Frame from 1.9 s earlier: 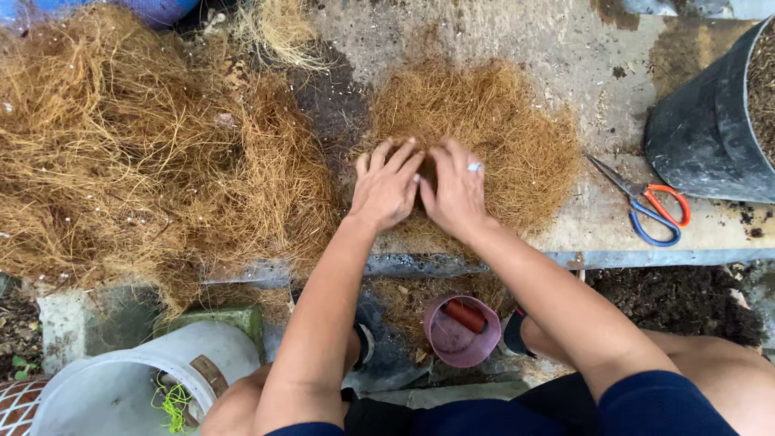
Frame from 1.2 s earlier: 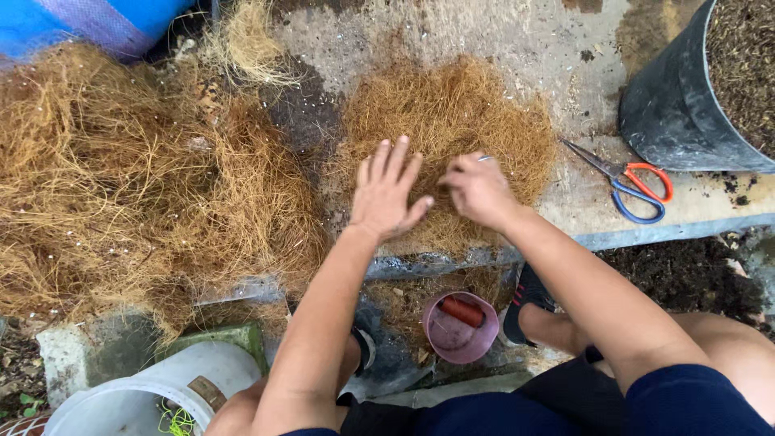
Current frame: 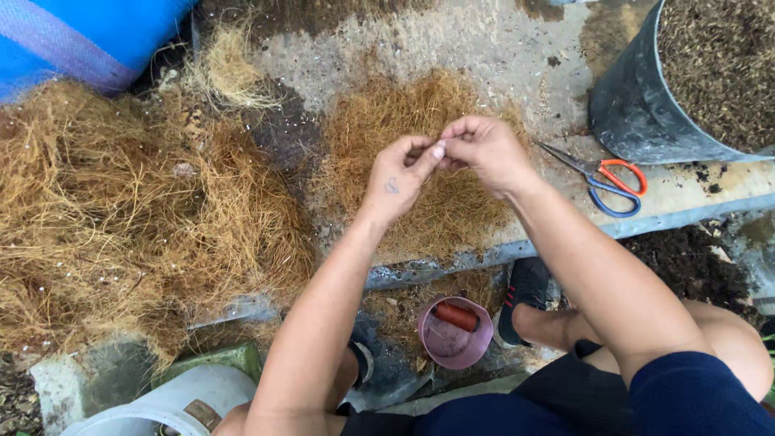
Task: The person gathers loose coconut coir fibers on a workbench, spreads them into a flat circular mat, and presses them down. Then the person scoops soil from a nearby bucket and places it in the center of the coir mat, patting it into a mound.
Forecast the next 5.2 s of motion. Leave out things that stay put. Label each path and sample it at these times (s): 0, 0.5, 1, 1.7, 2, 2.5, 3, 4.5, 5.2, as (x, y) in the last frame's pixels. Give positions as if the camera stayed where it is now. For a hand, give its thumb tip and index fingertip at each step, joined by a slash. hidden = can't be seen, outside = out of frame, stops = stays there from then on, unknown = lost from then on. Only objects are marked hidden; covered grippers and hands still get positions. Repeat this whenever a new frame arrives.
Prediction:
pale coir tuft: (230, 70) (230, 70) (230, 70) (230, 70) (225, 53) outside (443, 95) (416, 105) (410, 111)
left hand: (434, 160)/(434, 153) (438, 144)/(440, 147) (429, 132)/(434, 140) (292, 95)/(277, 85) (259, 78)/(214, 62) (332, 43)/(328, 26) (425, 80)/(407, 73) (378, 109)/(375, 87) (443, 154)/(419, 111)
right hand: (445, 145)/(446, 141) (451, 141)/(451, 141) (451, 125)/(448, 127) (450, 137)/(449, 117) (475, 109)/(475, 99) (443, 69)/(429, 58) (447, 103)/(440, 87) (436, 89)/(429, 91) (445, 88)/(446, 89)

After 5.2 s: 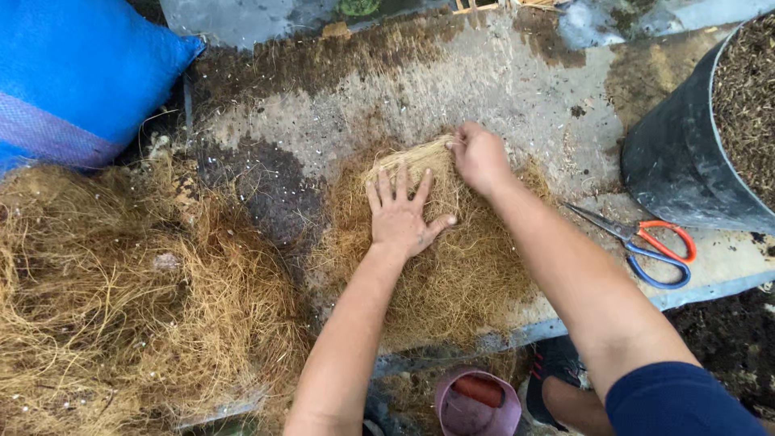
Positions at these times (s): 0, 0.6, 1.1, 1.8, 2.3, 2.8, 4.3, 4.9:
pale coir tuft: (418, 170) (417, 159) (415, 158) (417, 153) (411, 162) stops
brown coir clump: hidden hidden hidden hidden (233, 226) (144, 233) (431, 256) (402, 278)
left hand: (454, 217)/(428, 171) (430, 197)/(416, 161) (414, 196)/(388, 152) (460, 238)/(402, 177) (254, 254)/(206, 262) (116, 264)/(119, 242) (387, 262)/(366, 224) (375, 293)/(366, 267)
right hand: (454, 145)/(455, 145) (430, 185)/(417, 157) (428, 173)/(427, 135) (400, 177)/(391, 142) (318, 264)/(311, 259) (250, 324)/(265, 245) (463, 217)/(426, 196) (406, 268)/(388, 256)

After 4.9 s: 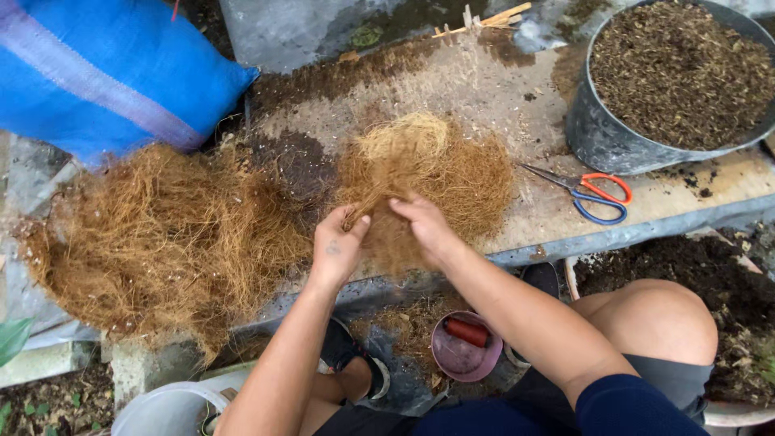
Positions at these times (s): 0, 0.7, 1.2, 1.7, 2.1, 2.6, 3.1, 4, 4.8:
brown coir clump: (387, 212) (380, 209) (389, 183) (392, 197) (395, 198) (443, 164) (484, 122) (453, 158) (445, 165)
left hand: (367, 217)/(361, 204) (354, 192)/(358, 190) (345, 194)/(332, 177) (385, 222)/(377, 201) (389, 214)/(357, 194) (431, 146)/(422, 140) (456, 137)/(430, 123) (462, 181)/(448, 159) (468, 190)/(425, 151)
right hand: (389, 202)/(379, 199) (387, 202)/(382, 208) (412, 176)/(402, 168) (408, 176)/(393, 174) (400, 198)/(396, 197) (449, 164)/(439, 152) (482, 116)/(477, 113) (472, 154)/(477, 147) (433, 152)/(436, 139)

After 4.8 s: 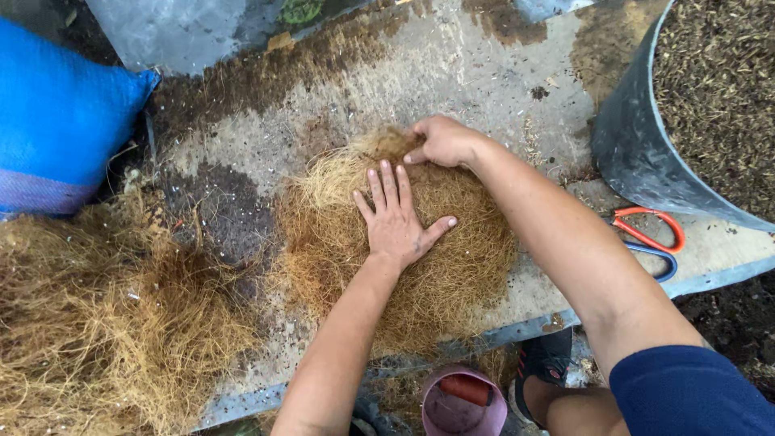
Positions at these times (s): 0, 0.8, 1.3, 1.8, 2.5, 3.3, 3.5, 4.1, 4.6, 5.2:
brown coir clump: (424, 182) (419, 177) (422, 181) (440, 178) (447, 181) (448, 184) (450, 187) stops
left hand: (455, 220)/(396, 167) (438, 193)/(402, 149) (437, 200)/(403, 154) (476, 208)/(421, 149) (472, 206)/(454, 158) (463, 197)/(460, 162) (468, 200)/(461, 166) (462, 198)/(446, 159) (481, 251)/(456, 197) (478, 259)/(453, 204)
right hand: (407, 163)/(410, 141) (404, 148)/(402, 142) (409, 141)/(413, 124) (450, 191)/(454, 182) (477, 199)/(476, 182) (508, 251)/(506, 255) (472, 249)/(477, 252) (497, 273)/(497, 271) (477, 210)/(506, 206) (481, 196)/(485, 197)

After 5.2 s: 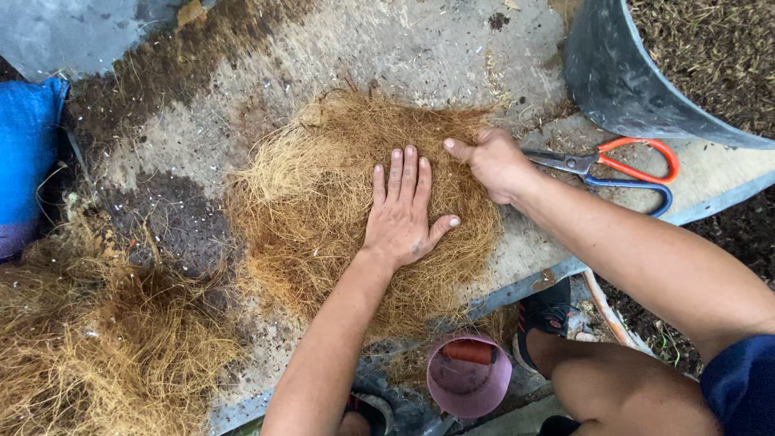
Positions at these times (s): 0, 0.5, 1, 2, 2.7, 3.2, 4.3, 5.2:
brown coir clump: (418, 143) (417, 139) (401, 139) (413, 136) (413, 137) (399, 125) (399, 125) hidden
round brown coir mat: (366, 218) (365, 217) (365, 213) (364, 215) (365, 218) (369, 216) (373, 188) (340, 199)
scissors with orange and blue handles: (596, 168) (596, 168) (596, 168) (596, 168) (596, 168) (596, 168) (596, 168) (600, 137)
left hand: (458, 215)/(422, 159) (465, 218)/(431, 154) (490, 259)/(454, 179) (463, 215)/(437, 141) (431, 153)/(415, 101) (414, 158)/(390, 99) (349, 267)/(309, 209) (12, 409)/outside
right hand: (451, 145)/(457, 145) (452, 94)/(471, 88) (425, 138)/(426, 114) (458, 167)/(463, 149) (458, 174)/(462, 156) (473, 178)/(473, 157) (420, 249)/(410, 169) (566, 135)/(623, 105)

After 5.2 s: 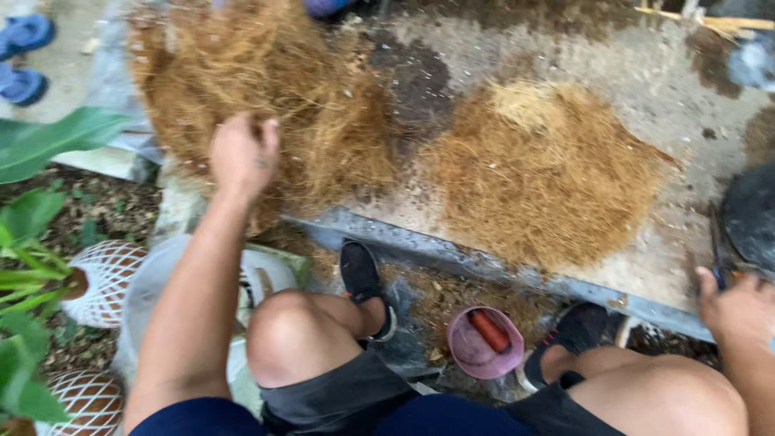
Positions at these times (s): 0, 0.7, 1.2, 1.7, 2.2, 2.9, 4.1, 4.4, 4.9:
loose handful of brown coir: hidden (358, 106) (358, 106) (358, 106) (370, 115) outside outside (503, 17) outside
left hand: (271, 121)/(255, 116) (332, 97)/(332, 100) (304, 110)/(290, 76) (319, 133)/(326, 103) (328, 181)/(335, 106) (358, 103)/(329, 61) (382, 79)/(368, 71) (426, 116)/(409, 123) (328, 127)/(308, 95)
right hand: (692, 260)/(745, 271) (557, 227)/(575, 188) (423, 260)/(426, 239) (375, 145)/(348, 126) (386, 150)/(374, 147) outside outside (500, 16)/(493, 18) outside

